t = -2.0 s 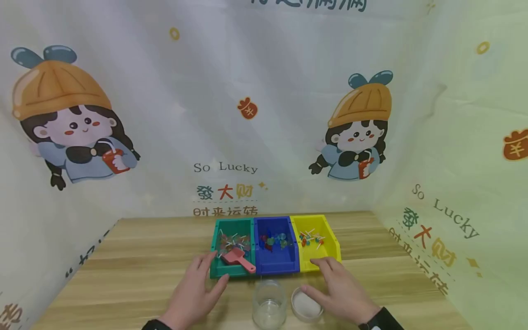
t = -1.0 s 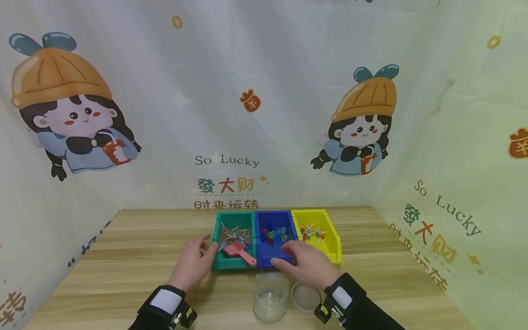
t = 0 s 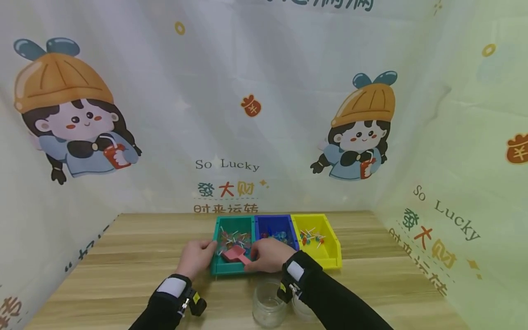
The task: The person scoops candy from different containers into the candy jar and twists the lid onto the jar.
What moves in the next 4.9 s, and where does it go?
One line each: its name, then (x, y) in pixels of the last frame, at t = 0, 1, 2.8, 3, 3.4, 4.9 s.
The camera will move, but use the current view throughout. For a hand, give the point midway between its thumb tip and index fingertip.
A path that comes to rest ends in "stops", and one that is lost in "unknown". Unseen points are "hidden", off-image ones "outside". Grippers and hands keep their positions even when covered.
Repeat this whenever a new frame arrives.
pink plastic scoop: (236, 254) (240, 251) hidden hidden hidden (237, 230)
right hand: (244, 259) (241, 238) (231, 241) (229, 241) (228, 241) (241, 243)

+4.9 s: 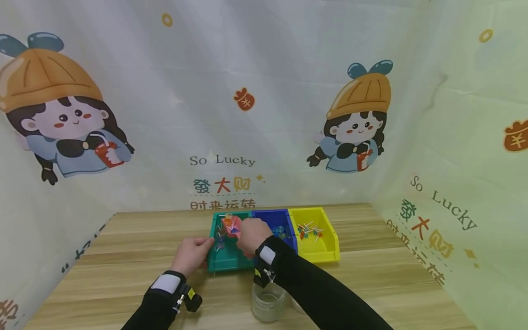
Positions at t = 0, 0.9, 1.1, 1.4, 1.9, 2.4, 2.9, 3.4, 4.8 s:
pink plastic scoop: (233, 226) (242, 227) (248, 230) (254, 232) (266, 234) (277, 238) (286, 242) (292, 251) (293, 270)
bunch of blue and orange lollipops: (232, 225) (237, 226) (240, 228) (246, 229) (257, 232) (267, 236) (275, 241) (280, 251) (287, 277)
left hand: (212, 236) (212, 235) (212, 235) (211, 236) (206, 235) (218, 241) (234, 251) (248, 267) (264, 280)
right hand: (238, 240) (253, 235) (258, 235) (266, 236) (277, 237) (288, 240) (298, 242) (303, 248) (304, 257)

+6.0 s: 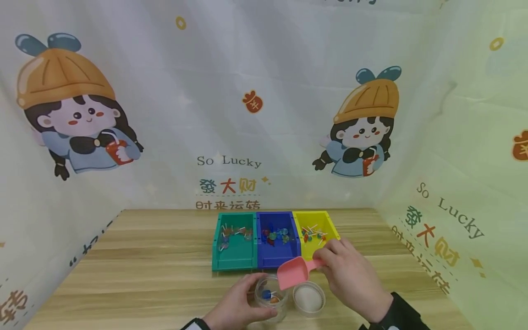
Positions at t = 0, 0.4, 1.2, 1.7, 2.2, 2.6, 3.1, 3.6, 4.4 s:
pink plastic scoop: (296, 271) (296, 272) (295, 260) (298, 250) (299, 243) (299, 239) (294, 240) (286, 246) (275, 247)
left hand: (268, 282) (267, 278) (258, 263) (245, 247) (223, 230) (213, 227) (214, 231) stops
right hand: (305, 260) (306, 260) (307, 255) (309, 247) (309, 241) (308, 238) (302, 238) (291, 241) (277, 245)

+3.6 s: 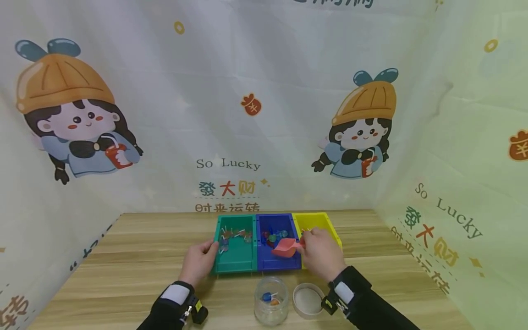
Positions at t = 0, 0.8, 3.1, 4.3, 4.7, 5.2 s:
pink plastic scoop: (286, 247) (275, 249) hidden (272, 235) (274, 234) (279, 234)
right hand: (291, 242) (277, 247) unknown

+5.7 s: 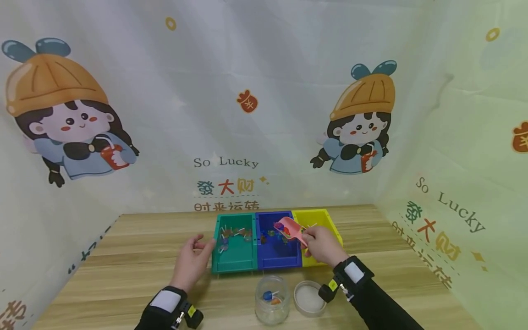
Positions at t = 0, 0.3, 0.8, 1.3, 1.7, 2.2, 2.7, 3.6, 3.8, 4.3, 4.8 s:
pink plastic scoop: (291, 229) (299, 229) (307, 232) (315, 237) (319, 245) (316, 259) (305, 268) (292, 274) (290, 275) (294, 276) (295, 277)
bunch of red and purple lollipops: (283, 228) (289, 228) (298, 231) (305, 237) (309, 248) (305, 262) (297, 274) (282, 279) (269, 298) stops
left hand: (206, 232) (207, 231) (219, 237) (233, 248) (247, 261) (260, 278) (264, 283) stops
right hand: (293, 234) (300, 233) (311, 235) (321, 241) (326, 249) (324, 259) (314, 264) (294, 263) (293, 262) (297, 264) (299, 264)

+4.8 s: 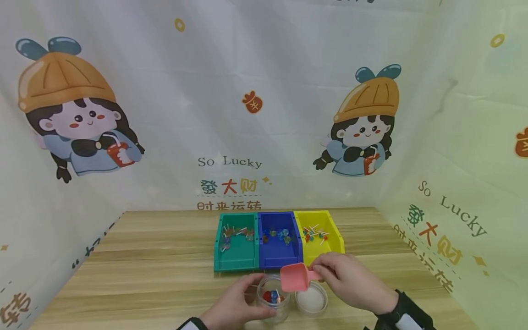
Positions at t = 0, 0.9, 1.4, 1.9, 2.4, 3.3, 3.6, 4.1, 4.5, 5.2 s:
pink plastic scoop: (297, 277) (301, 262) (310, 246) (322, 239) (331, 235) (317, 249) (315, 249) (312, 243) (310, 236) (310, 235)
left hand: (264, 282) (248, 249) (230, 230) (213, 229) (215, 234) (217, 236) (217, 236) (216, 235) (217, 236) (218, 241)
right hand: (301, 264) (306, 250) (315, 238) (326, 230) (331, 233) (315, 240) (313, 244) (309, 241) stops

